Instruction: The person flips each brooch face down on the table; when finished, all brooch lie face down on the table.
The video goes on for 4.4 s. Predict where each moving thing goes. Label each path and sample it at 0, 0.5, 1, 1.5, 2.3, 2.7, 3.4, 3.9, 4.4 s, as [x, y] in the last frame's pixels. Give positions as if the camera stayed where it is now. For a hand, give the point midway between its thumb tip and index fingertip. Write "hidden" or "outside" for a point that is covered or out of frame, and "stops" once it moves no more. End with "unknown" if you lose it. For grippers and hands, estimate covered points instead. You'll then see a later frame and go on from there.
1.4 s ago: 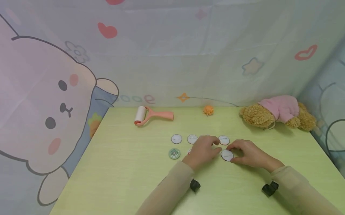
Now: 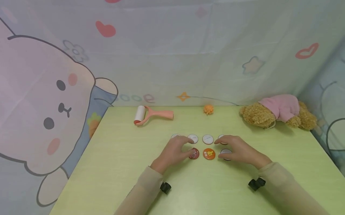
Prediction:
left hand: [192, 145] [196, 148] [201, 150] [202, 150] [203, 150] [204, 151] [204, 151] stops
right hand: [213, 147] [210, 148] [208, 150] [208, 152] [208, 152] [207, 152] [206, 151] [207, 150] [208, 148]

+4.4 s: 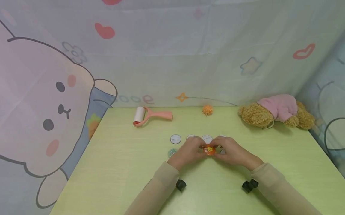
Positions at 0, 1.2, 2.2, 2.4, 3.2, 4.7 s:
left hand: [204, 149] [205, 148] [205, 144] [204, 144] [204, 141] [206, 148]

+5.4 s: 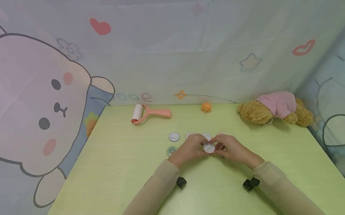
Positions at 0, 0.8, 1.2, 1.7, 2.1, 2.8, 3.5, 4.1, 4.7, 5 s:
left hand: [205, 147] [206, 149] [205, 150] [204, 149] [203, 149] [193, 141] [187, 143] [185, 148] stops
right hand: [207, 146] [207, 148] [208, 149] [207, 149] [210, 148] [207, 146] [197, 146] [191, 148] stops

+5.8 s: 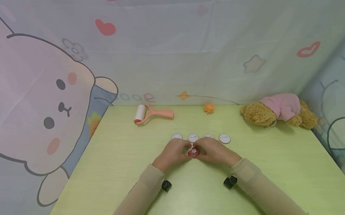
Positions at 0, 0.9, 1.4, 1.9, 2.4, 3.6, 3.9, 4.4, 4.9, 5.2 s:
dark red round brooch: [194, 152] [193, 148] [193, 146] [194, 146] [193, 144] [193, 147] stops
left hand: [189, 151] [189, 147] [190, 146] [190, 145] [188, 143] [189, 143] [189, 144] [189, 144] [190, 147] [190, 147]
right hand: [192, 151] [191, 148] [192, 147] [193, 146] [195, 144] [194, 142] [195, 142] [194, 144] stops

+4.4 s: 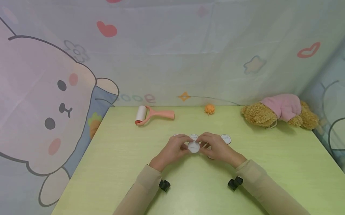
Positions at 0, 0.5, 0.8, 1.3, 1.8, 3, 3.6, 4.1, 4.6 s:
left hand: [190, 145] [190, 147] [190, 148] [191, 149] [190, 151] [191, 151] [191, 151] [186, 144] [177, 144]
right hand: [195, 145] [194, 147] [194, 147] [194, 149] [195, 151] [201, 148] [204, 149] [197, 148] [189, 147]

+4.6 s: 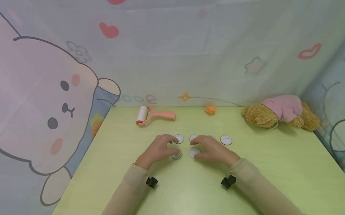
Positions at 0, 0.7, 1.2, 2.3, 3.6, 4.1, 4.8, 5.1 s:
left hand: [178, 144] [171, 149] [171, 151] [173, 151] [173, 150] [174, 150] [173, 147] [173, 147]
right hand: [190, 147] [181, 148] [178, 150] [176, 151] [177, 150] [177, 150] [179, 146] [178, 146]

